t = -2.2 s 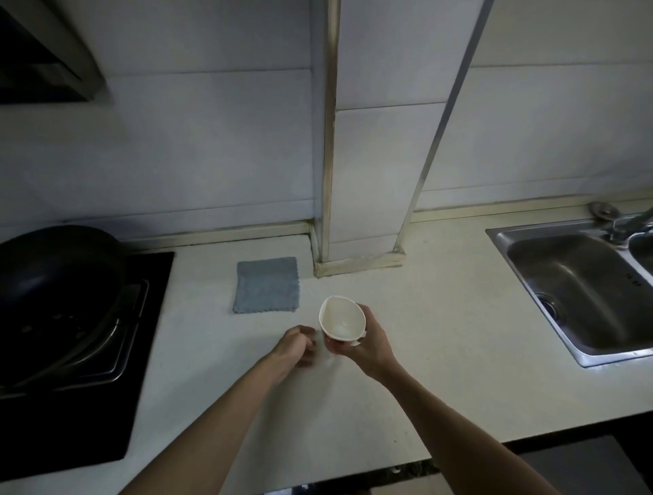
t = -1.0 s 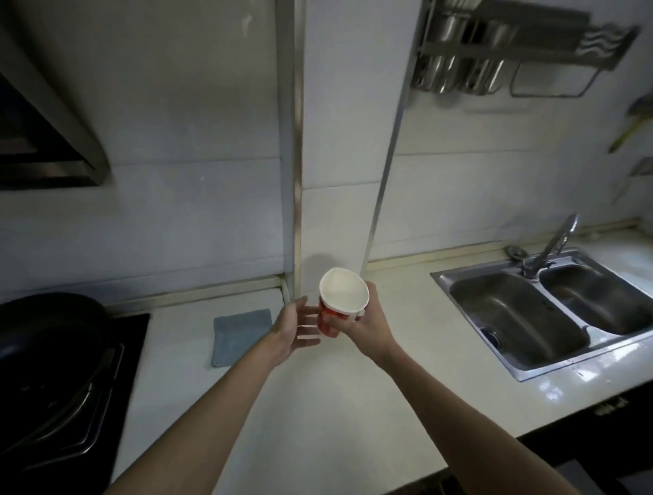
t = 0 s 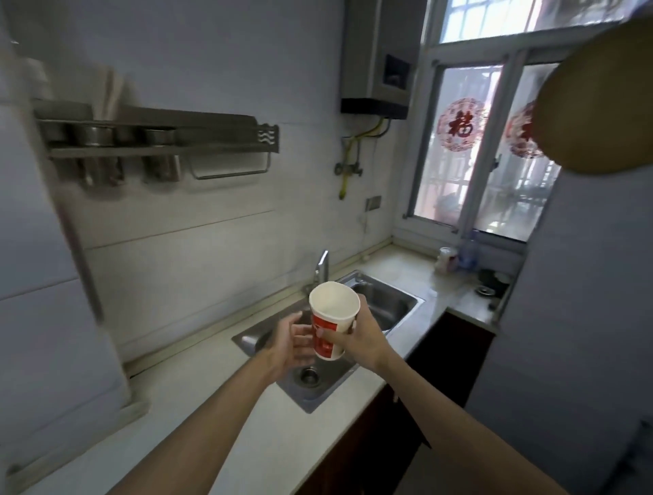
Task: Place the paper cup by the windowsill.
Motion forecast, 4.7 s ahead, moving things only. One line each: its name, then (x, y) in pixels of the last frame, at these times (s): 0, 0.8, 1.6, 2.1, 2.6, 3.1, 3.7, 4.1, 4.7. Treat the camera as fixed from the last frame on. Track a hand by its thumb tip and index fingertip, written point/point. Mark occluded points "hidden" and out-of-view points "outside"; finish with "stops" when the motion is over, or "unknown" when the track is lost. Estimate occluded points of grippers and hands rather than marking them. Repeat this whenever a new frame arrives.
red and white paper cup: (333, 319) (480, 293) (488, 267) (491, 257) (467, 240) (457, 250) (449, 261) stops
left hand: (304, 314)/(320, 336) (452, 287)/(465, 307) (464, 266)/(474, 281) (466, 261)/(473, 275) (444, 248)/(454, 260) (438, 257)/(446, 267) (430, 267)/(439, 273) (429, 267)/(438, 274) (435, 256)/(431, 262)
right hand: (318, 334)/(340, 295) (465, 303)/(487, 283) (475, 277)/(490, 263) (478, 268)/(491, 255) (459, 250)/(468, 243) (448, 261)/(457, 255) (441, 274)/(446, 268) (440, 279)/(445, 269) (454, 282)/(459, 272)

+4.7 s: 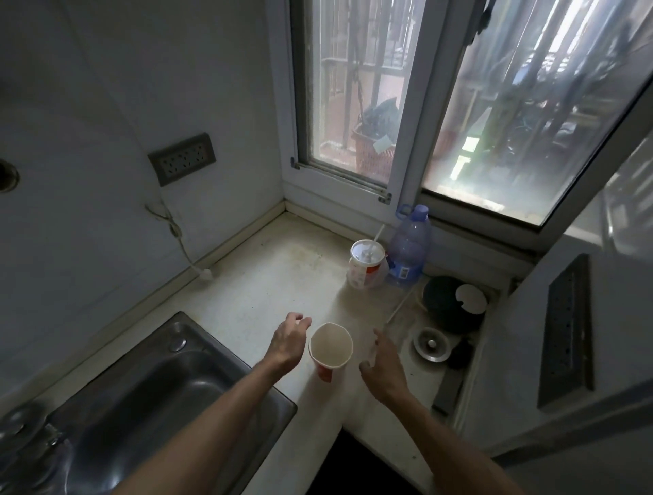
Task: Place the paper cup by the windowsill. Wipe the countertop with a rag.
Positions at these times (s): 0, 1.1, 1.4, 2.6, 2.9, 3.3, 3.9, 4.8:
left hand: (307, 315)/(305, 318) outside outside unknown
right hand: (358, 363)/(373, 327) (8, 334)/(22, 280) outside unknown

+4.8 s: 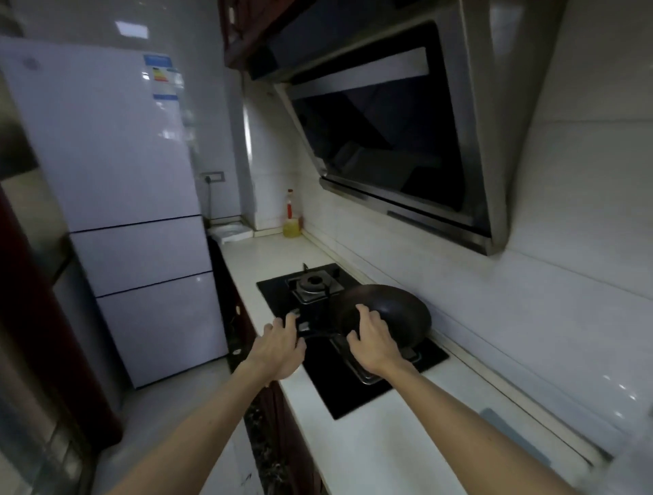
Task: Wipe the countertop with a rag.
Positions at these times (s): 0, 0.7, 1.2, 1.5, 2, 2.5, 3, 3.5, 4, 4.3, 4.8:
blue square rag: (510, 436) (510, 436) (510, 436) (510, 436) (510, 436) (502, 453) (457, 470) outside (459, 472) outside (499, 494)
left hand: (302, 336)/(291, 316) (440, 352)/(440, 341) (444, 415)/(445, 409) (432, 428)/(437, 422) (422, 431)/(430, 410) stops
right hand: (351, 328)/(359, 303) (494, 389)/(514, 373) (504, 455)/(530, 448) (481, 471)/(504, 460) (479, 447)/(499, 447) (483, 421)/(505, 414) (439, 438)/(458, 426) outside/(537, 494) (436, 438)/(454, 425) (440, 488)/(460, 470) (477, 454)/(502, 445)

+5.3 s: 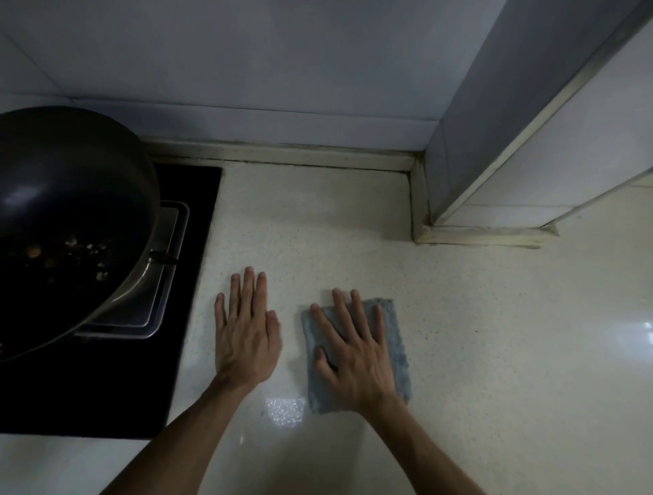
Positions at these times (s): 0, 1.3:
blue square rag: (356, 355) (353, 219)
right hand: (315, 347)/(320, 304) (322, 202)/(326, 172)

